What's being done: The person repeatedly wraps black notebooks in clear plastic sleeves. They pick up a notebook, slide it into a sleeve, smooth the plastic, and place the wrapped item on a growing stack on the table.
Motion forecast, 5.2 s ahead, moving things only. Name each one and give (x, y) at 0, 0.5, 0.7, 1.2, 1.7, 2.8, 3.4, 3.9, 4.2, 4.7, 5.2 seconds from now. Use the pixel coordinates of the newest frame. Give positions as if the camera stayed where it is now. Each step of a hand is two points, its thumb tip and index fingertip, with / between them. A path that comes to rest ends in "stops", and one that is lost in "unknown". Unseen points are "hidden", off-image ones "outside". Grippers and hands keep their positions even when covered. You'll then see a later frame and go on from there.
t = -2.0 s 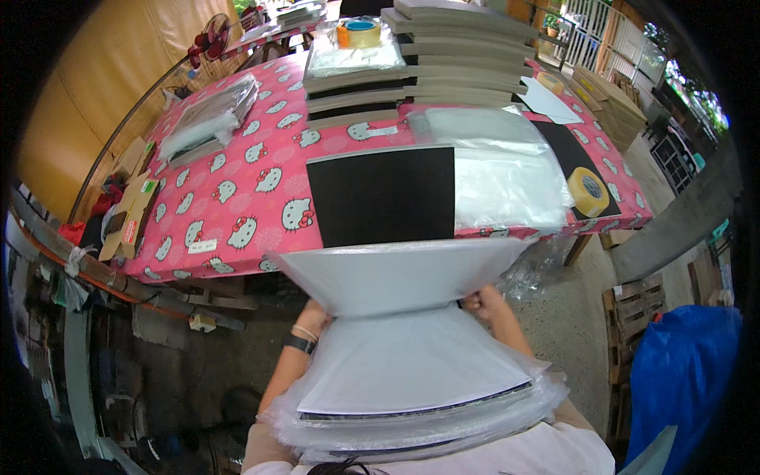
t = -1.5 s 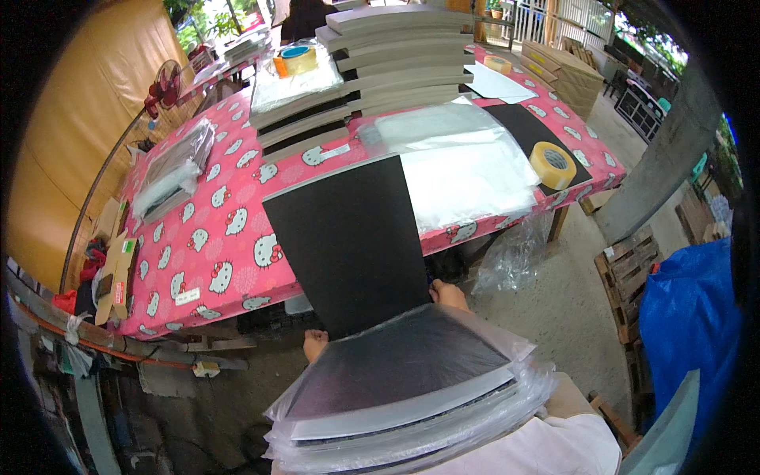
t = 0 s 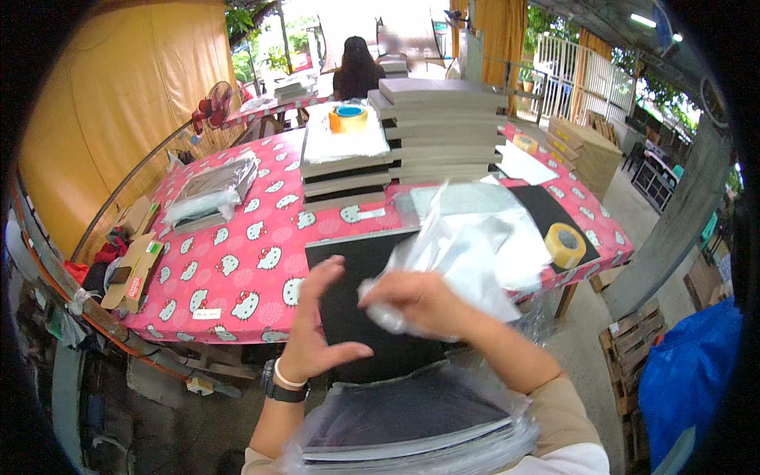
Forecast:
black and white board: (362, 311) (362, 311) (362, 311) (362, 311) (362, 311) (362, 311) (362, 311) (362, 311) (362, 311) (378, 309) (377, 326)
bunch of clear plastic sleeves: (445, 267) (377, 342) (370, 335) (360, 346) (368, 346) (369, 342) (221, 320) (279, 340) (265, 360) (332, 333) (328, 349)
clear plastic sleeve: hidden hidden hidden hidden hidden hidden (409, 307) (371, 367) (358, 381) (367, 260) (378, 290)
left hand: (369, 346)/(342, 280) (371, 316)/(367, 308) (379, 310)/(374, 307) (389, 324)/(385, 318) (381, 322)/(381, 314) (344, 308)/(351, 307) (272, 327)/(261, 310) (292, 349)/(299, 333) (273, 352)/(286, 334) (305, 263)/(299, 245) (303, 292)/(302, 272)
right hand: (399, 293)/(383, 286) (397, 314)/(401, 310) (391, 304)/(396, 302) (393, 316)/(395, 321) (392, 316)/(397, 319) (431, 290)/(427, 300) (413, 298)/(405, 302) (475, 362)/(455, 367) (464, 358)/(442, 354) (441, 241)/(434, 222) (460, 269)/(452, 255)

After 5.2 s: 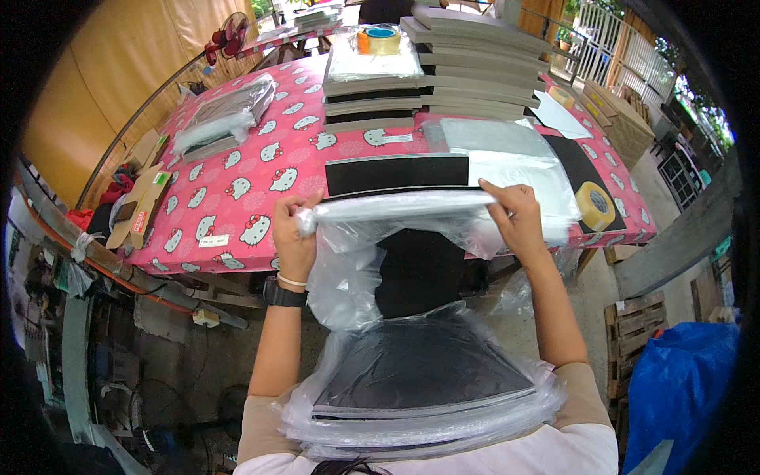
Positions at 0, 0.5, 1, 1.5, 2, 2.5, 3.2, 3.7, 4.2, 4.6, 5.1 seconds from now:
black and white board: (401, 255) (406, 264) (408, 304) (411, 352) (418, 368) stops
bunch of clear plastic sleeves: (342, 279) (334, 296) (316, 329) (324, 315) (281, 296) (373, 229) (386, 238) (383, 256) (349, 273) (277, 255) (276, 277)
clear plastic sleeve: (401, 216) (402, 230) (408, 304) (411, 351) hidden hidden hidden hidden hidden hidden hidden
left hand: (316, 214)/(317, 191) (304, 236)/(312, 242) (343, 311)/(349, 315) (340, 313)/(346, 321) (221, 285)/(239, 292) (361, 181)/(391, 171) (406, 228)/(409, 218) (388, 235)/(403, 238) (248, 257)/(252, 251) (420, 308)/(409, 266) (334, 288)/(358, 293)
right hand: (493, 204)/(486, 188) (484, 213)/(473, 208) (466, 301)/(464, 299) (467, 300)/(465, 305) (461, 294)/(451, 289) (430, 251)/(426, 249) (426, 225)/(429, 236) (428, 224)/(431, 236) (574, 196)/(569, 197) (416, 260)/(424, 257) (563, 210)/(555, 204)

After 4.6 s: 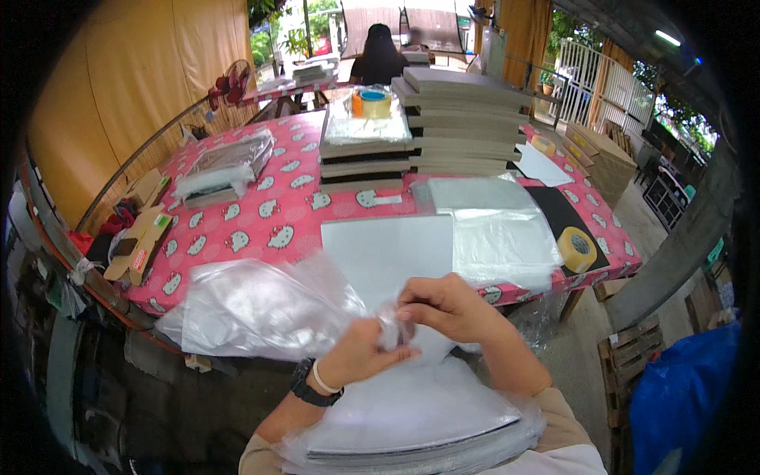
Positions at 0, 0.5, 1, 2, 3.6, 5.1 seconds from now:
black and white board: (387, 267) (387, 267) (387, 267) (387, 295) (402, 399) (402, 410)
bunch of clear plastic sleeves: (279, 309) (276, 329) (286, 353) (323, 285) (238, 308) (391, 327)
clear plastic sleeve: hidden (442, 326) (448, 335) (384, 248) (402, 400) hidden
left hand: (408, 358)/(398, 321) (330, 341)/(352, 346) (313, 345)/(339, 336) (322, 242)/(317, 218) (209, 275)/(203, 266) (388, 288)/(398, 290)
right hand: (404, 316)/(411, 313) (540, 260)/(532, 256) (514, 308)/(483, 296) (454, 233)/(451, 210) (445, 391)/(413, 390) (412, 286)/(414, 295)

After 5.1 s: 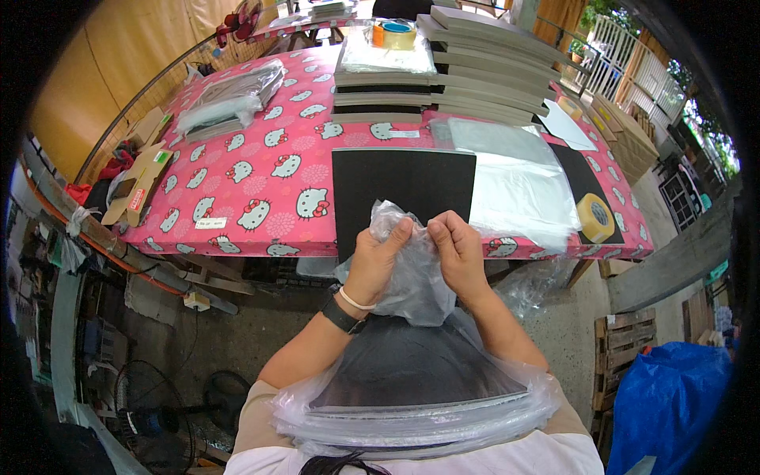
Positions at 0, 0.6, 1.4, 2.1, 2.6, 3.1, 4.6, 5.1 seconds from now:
black and white board: (404, 202) (404, 202) (404, 202) (404, 202) (407, 233) (414, 257) (412, 366) (412, 366)
bunch of clear plastic sleeves: (404, 267) (387, 264) (351, 233) (288, 260) (330, 246) (304, 243) (332, 228) (369, 230)
clear plastic sleeve: hidden hidden (375, 302) (413, 283) (407, 191) (412, 221) (408, 367) hidden
left hand: (405, 223)/(415, 226) (315, 236)/(321, 233) (294, 254)/(323, 253) (285, 249)/(292, 217) (333, 187)/(332, 156) (316, 218)/(323, 210) (376, 193)/(399, 175) (402, 212)/(418, 204)
right hand: (430, 224)/(430, 235) (537, 206)/(533, 212) (455, 353)/(449, 347) (524, 285)/(500, 248) (477, 198)/(475, 167) (492, 203)/(486, 207) (419, 244)/(415, 244) (428, 218)/(426, 227)

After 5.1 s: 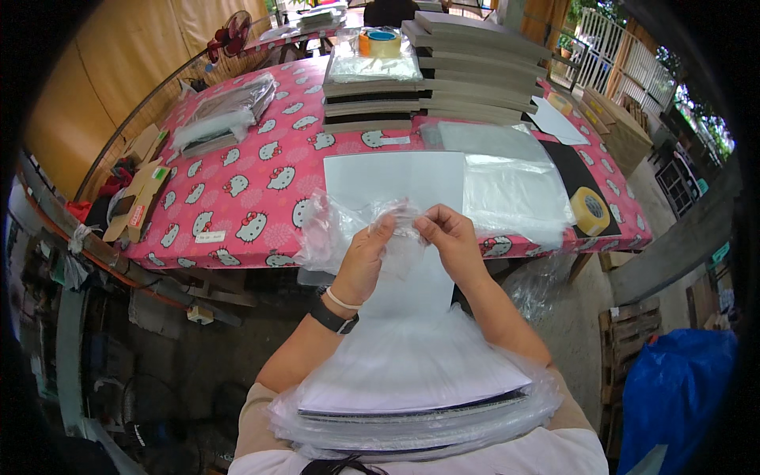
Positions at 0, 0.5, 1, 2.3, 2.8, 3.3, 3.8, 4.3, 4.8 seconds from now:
black and white board: (395, 214) (395, 214) (395, 214) (395, 214) (395, 214) (401, 247) (399, 249) (399, 365) (414, 354)
bunch of clear plastic sleeves: (362, 235) (375, 244) (409, 254) (398, 270) (392, 232) (401, 196) (399, 240) (396, 366) hidden
left hand: (392, 217)/(409, 208) (404, 228)/(410, 225) (338, 248)/(353, 253) (274, 256)/(310, 238) (281, 223)/(290, 198) (321, 194)/(324, 172) (322, 274)/(323, 276) (335, 309)/(331, 307) (368, 334)/(385, 328)
right hand: (419, 221)/(418, 230) (419, 228)/(422, 237) (484, 202)/(479, 215) (520, 221)/(486, 209) (499, 250)/(482, 231) (478, 194)/(477, 185) (475, 272)/(469, 268) (451, 296)/(453, 295) (488, 213)/(486, 211)

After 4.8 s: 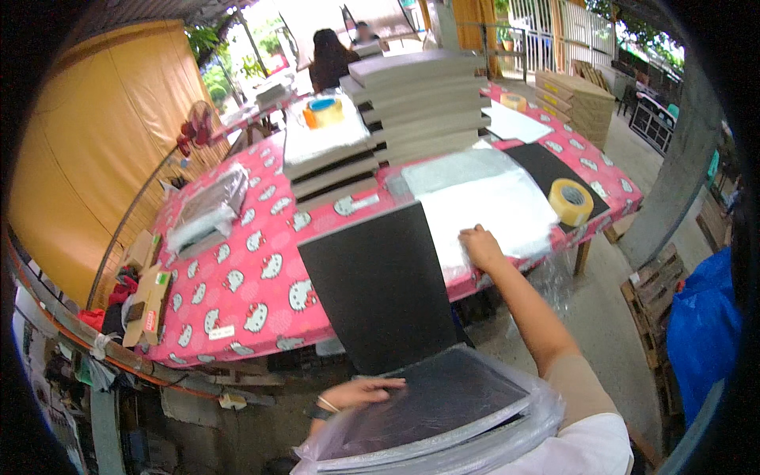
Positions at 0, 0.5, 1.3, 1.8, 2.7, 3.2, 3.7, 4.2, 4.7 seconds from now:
bunch of clear plastic sleeves: (487, 216) (483, 224) (483, 228) (473, 192) (409, 247) (363, 286) (457, 267) (381, 305) (383, 316)
left hand: (380, 394)/(398, 383) (391, 385)/(394, 379) (388, 382)/(390, 374) (370, 372)/(371, 361) (381, 298)/(377, 299) (351, 278)/(357, 279) (348, 294)/(351, 288) (368, 295)/(366, 270) (324, 297)/(352, 313)
right hand: (467, 244)/(465, 242) (475, 226)/(477, 231) (496, 212)/(492, 218) (502, 118)/(504, 122) (370, 268)/(372, 267) (372, 258)/(375, 258) (369, 294)/(372, 292) (385, 282)/(380, 274) (391, 272)/(393, 272)

